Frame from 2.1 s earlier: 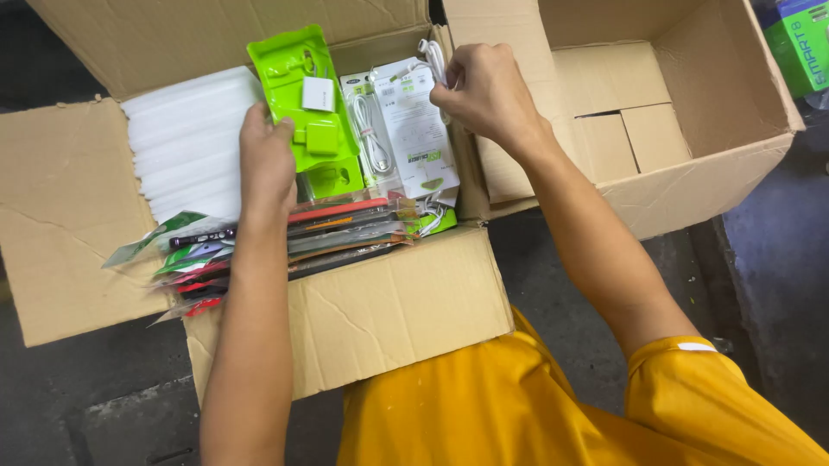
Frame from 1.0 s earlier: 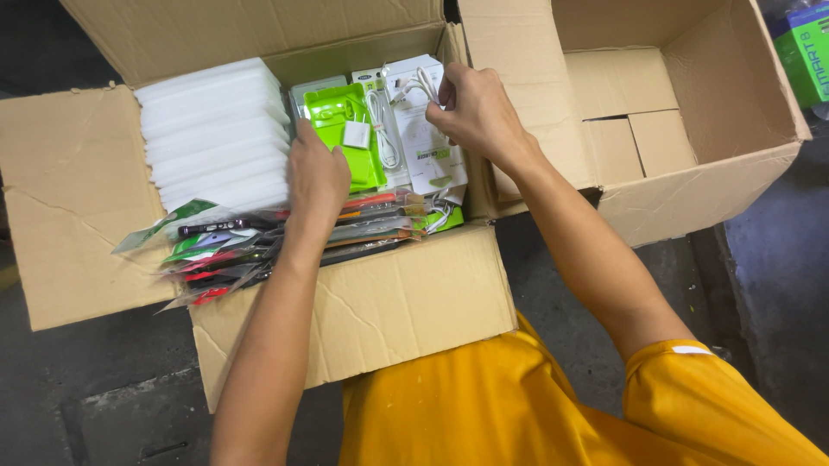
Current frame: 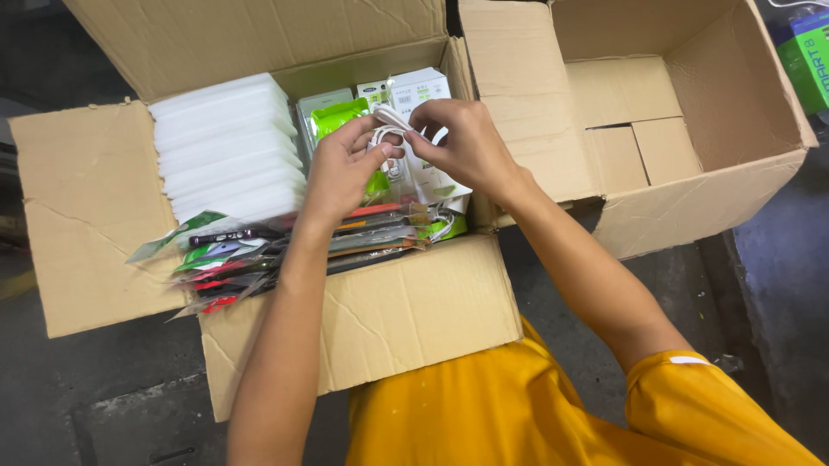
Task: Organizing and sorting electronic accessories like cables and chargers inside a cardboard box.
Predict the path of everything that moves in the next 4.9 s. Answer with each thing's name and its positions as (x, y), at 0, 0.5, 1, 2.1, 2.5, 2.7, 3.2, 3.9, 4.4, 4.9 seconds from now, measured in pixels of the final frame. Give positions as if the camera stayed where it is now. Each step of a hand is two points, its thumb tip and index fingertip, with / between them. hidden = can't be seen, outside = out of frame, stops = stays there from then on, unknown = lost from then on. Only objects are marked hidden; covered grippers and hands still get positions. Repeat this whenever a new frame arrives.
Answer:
coiled white USB cable: (390, 124) (390, 127) (399, 138) (410, 139) (413, 135) (419, 134) (402, 146) (403, 146) (414, 123) (395, 145)
left hand: (389, 146)/(391, 118) (383, 129)/(376, 113) (383, 136)/(375, 119) (396, 142)/(395, 130) (405, 162)/(413, 132) (396, 168)/(417, 130) (399, 149)/(397, 129) (401, 154)/(388, 121) (402, 149)/(397, 133) (384, 129)/(382, 111)
right hand: (409, 137)/(412, 127) (409, 142)/(400, 137) (410, 140)/(393, 138) (423, 140)/(406, 138) (423, 138)/(410, 135) (429, 136)/(416, 135) (419, 151)/(401, 151) (416, 158)/(400, 154) (427, 132)/(413, 124) (412, 157)/(408, 140)

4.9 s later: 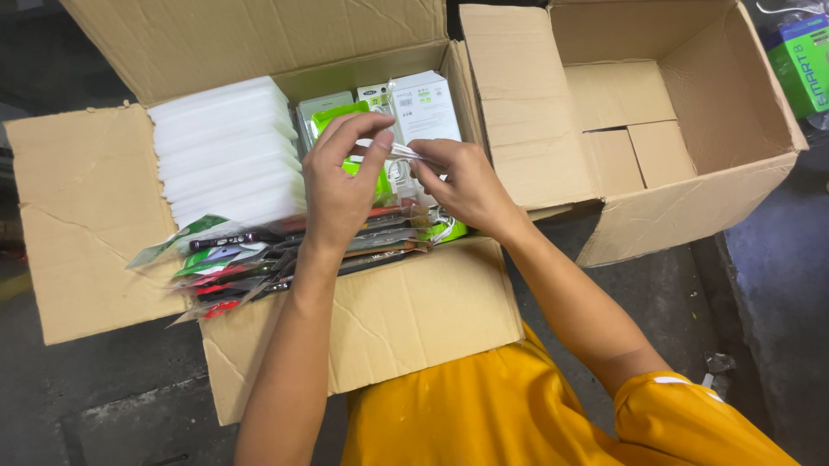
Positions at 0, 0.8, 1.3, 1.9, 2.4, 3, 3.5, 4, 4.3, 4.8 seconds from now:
coiled white USB cable: (399, 151) (388, 158) (321, 132) (333, 144) (325, 149) (314, 144) (321, 151) (329, 158) stops
left hand: (388, 136)/(386, 118) (383, 178)/(378, 148) (325, 145)/(312, 137) (340, 158)/(326, 151) (336, 170)/(331, 165) (355, 179)/(333, 149) (362, 171)/(352, 137) (404, 202)/(400, 192) (430, 205)/(417, 206) (409, 227)/(404, 227)
right hand: (415, 163)/(411, 145) (395, 162)/(389, 162) (367, 143)/(359, 127) (363, 182)/(358, 169) (370, 177)/(376, 178) (382, 157)/(378, 143) (468, 216)/(421, 137) (461, 207)/(424, 146) (464, 210)/(457, 210) (463, 222)/(454, 221)

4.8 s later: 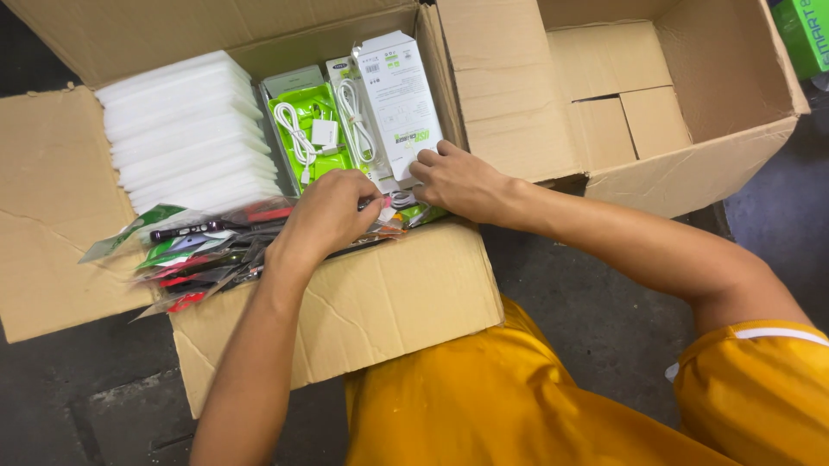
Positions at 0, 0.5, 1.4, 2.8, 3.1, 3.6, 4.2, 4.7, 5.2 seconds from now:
white charger plug: hidden (381, 205) (351, 169) (338, 158) (336, 176) (339, 168) (336, 164) (348, 163) (352, 157)
coiled white USB cable: (405, 201) (405, 201) (392, 201) (421, 180) (403, 147) (379, 138) (377, 135) (394, 157) (398, 157)
left hand: (380, 202)/(376, 202) (377, 199)/(373, 199) (351, 176)/(337, 157) (335, 162)/(344, 138) (354, 159)/(353, 161) (367, 151)/(367, 157) (366, 147)/(344, 136) (378, 152)/(375, 140) (374, 143)/(366, 142)
right hand: (439, 196)/(430, 195) (433, 205)/(430, 193) (417, 202)/(407, 199) (424, 171)/(420, 157) (418, 128)/(406, 127) (383, 163)/(383, 126) (396, 139)/(388, 127) (397, 148)/(385, 147) (404, 165)/(394, 158)

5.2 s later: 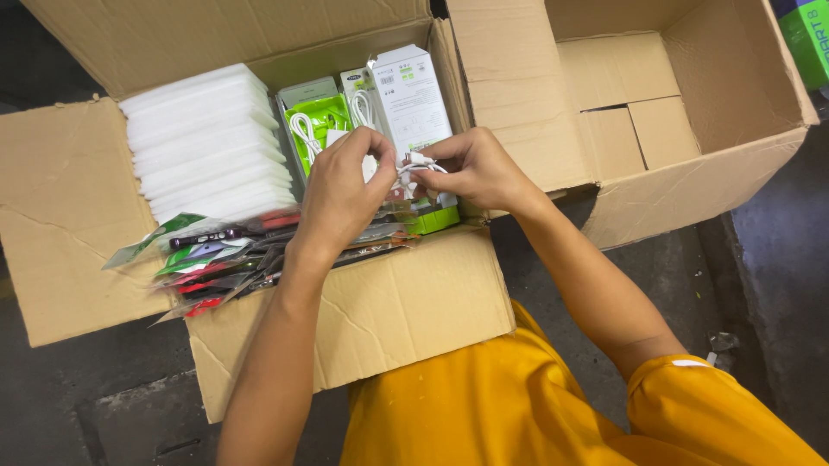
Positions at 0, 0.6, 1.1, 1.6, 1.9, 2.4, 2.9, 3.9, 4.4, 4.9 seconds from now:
white charger plug: (369, 168) (373, 166) (376, 164) hidden hidden hidden (372, 185) (387, 177) (377, 210) (361, 209)
coiled white USB cable: (414, 168) (405, 181) (415, 176) (426, 175) (414, 172) (408, 158) (410, 158) (419, 165) (427, 215) hidden
left hand: (392, 155)/(383, 153) (383, 161)/(385, 166) (403, 155)/(397, 147) (411, 178)/(407, 176) (404, 186)/(404, 178) (400, 194)/(412, 169) (413, 177)/(394, 133) (420, 172)/(394, 143) (391, 219)/(381, 205) (385, 219)/(373, 209)
right hand: (419, 175)/(409, 169) (425, 182)/(410, 172) (423, 170)/(421, 174) (426, 160)/(420, 164) (413, 159)/(410, 167) (417, 158)/(411, 157) (418, 157)/(409, 151) (432, 186)/(421, 149) (452, 210)/(440, 203) (440, 222)/(448, 222)

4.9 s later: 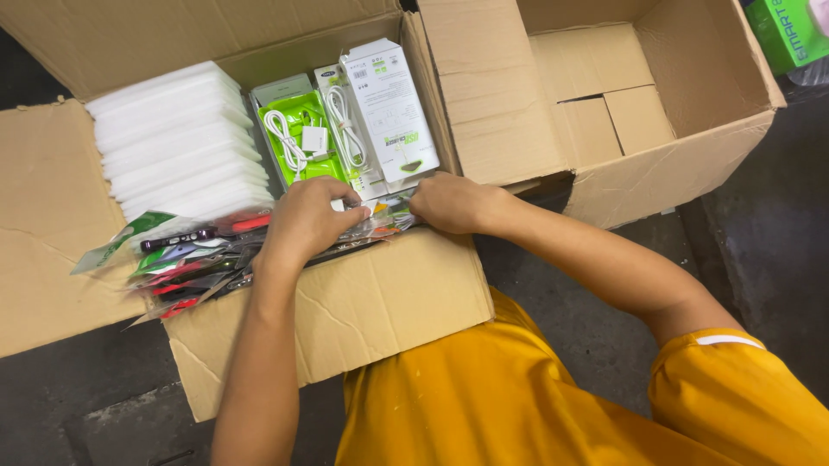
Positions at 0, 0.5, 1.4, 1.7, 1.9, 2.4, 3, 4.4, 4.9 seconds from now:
white charger plug: (341, 205) (354, 177) (405, 199) (401, 195) (406, 194) hidden hidden hidden hidden
left hand: (364, 214)/(353, 204) (374, 192)/(372, 164) (406, 210)/(403, 184) (398, 205)/(387, 179) (398, 201)/(391, 184) (395, 194)/(394, 191) (387, 215)/(388, 216) (338, 128)/(340, 116) (294, 146)/(284, 129)
right hand: (422, 215)/(430, 216) (435, 199)/(425, 201) (442, 206)/(437, 202) (443, 192)/(438, 186) (443, 192)/(437, 186) (444, 181)/(433, 191) (438, 192)/(434, 194) (411, 148)/(402, 91) (411, 176)/(386, 94)

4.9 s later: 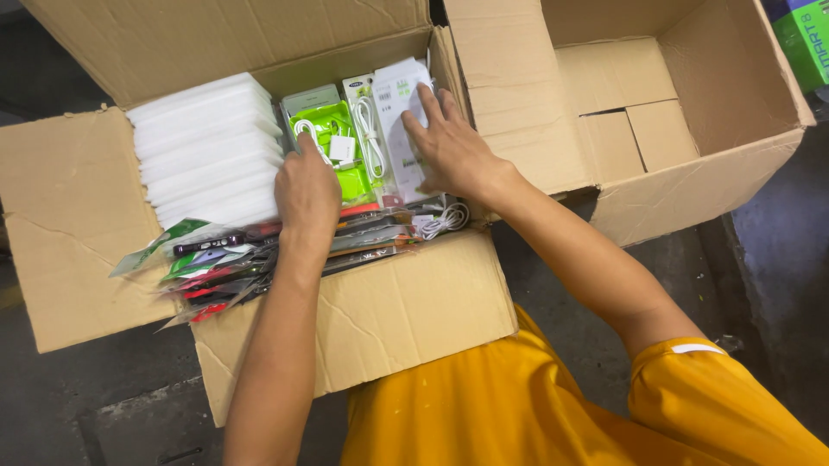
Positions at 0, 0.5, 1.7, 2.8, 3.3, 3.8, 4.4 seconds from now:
white charger packaging box: (409, 129) (401, 129) (328, 130) (338, 135) (319, 157) stops
left hand: (316, 161)/(307, 144) (319, 155)/(300, 139) (302, 138)/(280, 115) (331, 242)/(338, 234) (326, 198)/(322, 180) (346, 195)/(333, 166) (347, 194)/(336, 166)
right hand: (429, 192)/(407, 112) (408, 165)/(424, 89) (346, 145)/(357, 104) (355, 141)/(366, 114) (349, 144)/(359, 135) (358, 148)/(372, 138) (381, 142)/(391, 134)

